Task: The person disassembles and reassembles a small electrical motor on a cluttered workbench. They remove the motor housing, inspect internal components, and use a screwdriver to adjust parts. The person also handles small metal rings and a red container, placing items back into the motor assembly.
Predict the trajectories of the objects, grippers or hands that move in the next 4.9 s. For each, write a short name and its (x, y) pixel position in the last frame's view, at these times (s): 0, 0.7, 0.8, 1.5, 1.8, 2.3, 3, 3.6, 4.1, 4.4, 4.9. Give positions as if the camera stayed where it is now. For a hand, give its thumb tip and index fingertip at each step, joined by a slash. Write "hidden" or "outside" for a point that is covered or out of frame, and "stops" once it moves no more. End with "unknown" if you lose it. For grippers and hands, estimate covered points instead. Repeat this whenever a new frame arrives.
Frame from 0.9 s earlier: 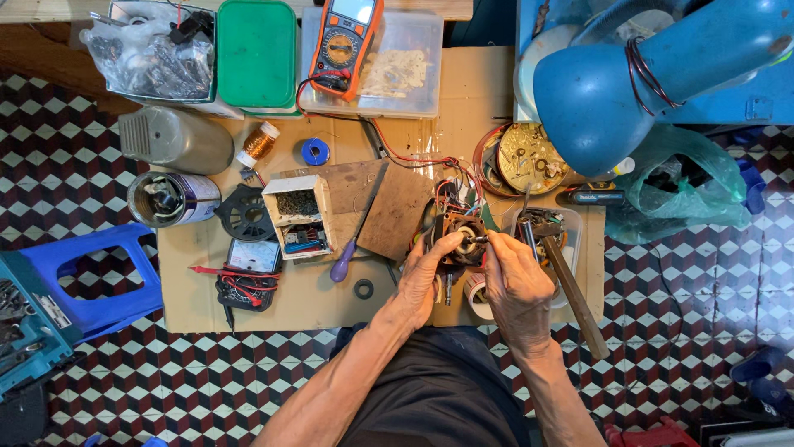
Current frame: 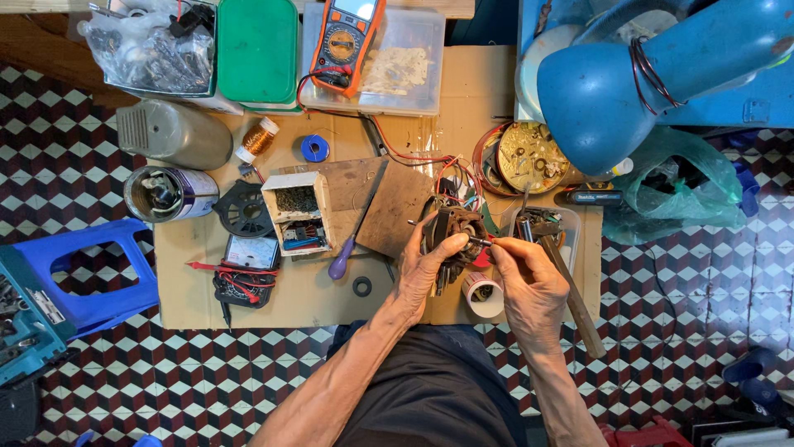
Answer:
dark electric motor with shaft: (457, 238) (454, 235) (454, 236) (454, 238) (451, 238) (371, 202) (332, 193) (362, 215) (397, 220) (423, 234) (472, 233)
round cream metal motor housing: hidden hidden hidden hidden hidden (448, 225) (443, 218) (439, 219) (503, 240) (521, 242) (552, 249)
left hand: (460, 239)/(448, 214) (464, 249)/(441, 210) (465, 250)/(441, 210) (463, 252)/(444, 215) (456, 250)/(441, 216) (329, 190)/(369, 179) (300, 184)/(343, 169) (328, 208)/(375, 196) (366, 210)/(393, 203) (394, 215)/(428, 213) (458, 217)/(467, 216)
right hand: (497, 252)/(497, 241) (482, 257)/(492, 234) (480, 260)/(490, 238) (476, 261)/(486, 241) (470, 260)/(478, 242) (479, 246)/(479, 243) (465, 210)/(456, 221) (450, 211)/(445, 213) (525, 258)/(514, 239) (550, 256)/(526, 234) (580, 260)/(555, 239)

